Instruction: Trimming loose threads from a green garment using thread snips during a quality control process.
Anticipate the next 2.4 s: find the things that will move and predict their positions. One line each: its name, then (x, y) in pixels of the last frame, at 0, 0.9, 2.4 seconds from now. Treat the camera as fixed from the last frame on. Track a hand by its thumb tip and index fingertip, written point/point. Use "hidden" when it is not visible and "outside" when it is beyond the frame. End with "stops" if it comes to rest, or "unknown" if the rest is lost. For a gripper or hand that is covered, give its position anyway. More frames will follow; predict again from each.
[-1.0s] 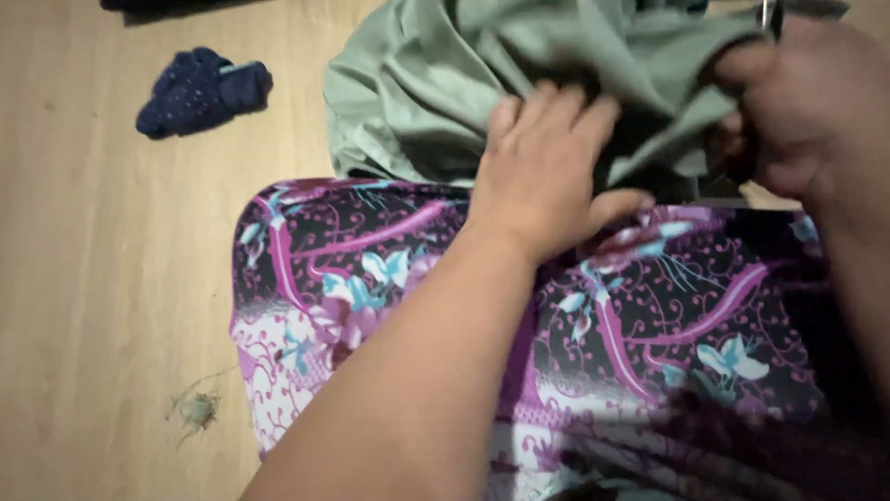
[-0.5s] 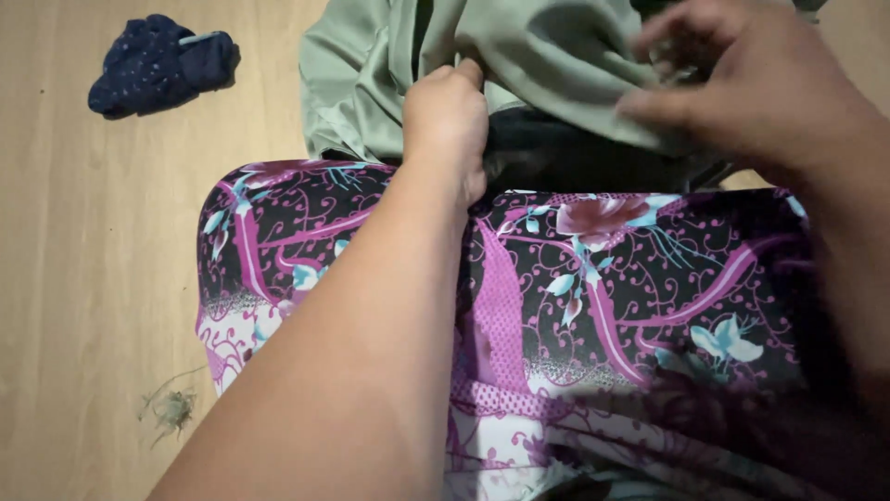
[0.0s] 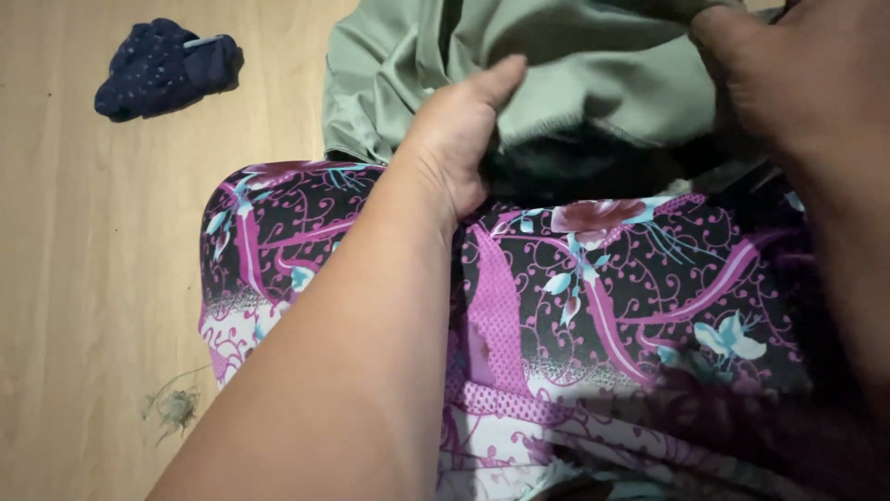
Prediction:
green garment: (542, 77) (553, 69) (538, 57)
black thread snips: hidden (723, 17) (661, 26)
left hand: (523, 57)/(539, 74) (534, 38)/outside (563, 86)/(551, 102)
right hand: (703, 9)/(738, 49) (643, 35)/(671, 86) (593, 55)/(610, 83)

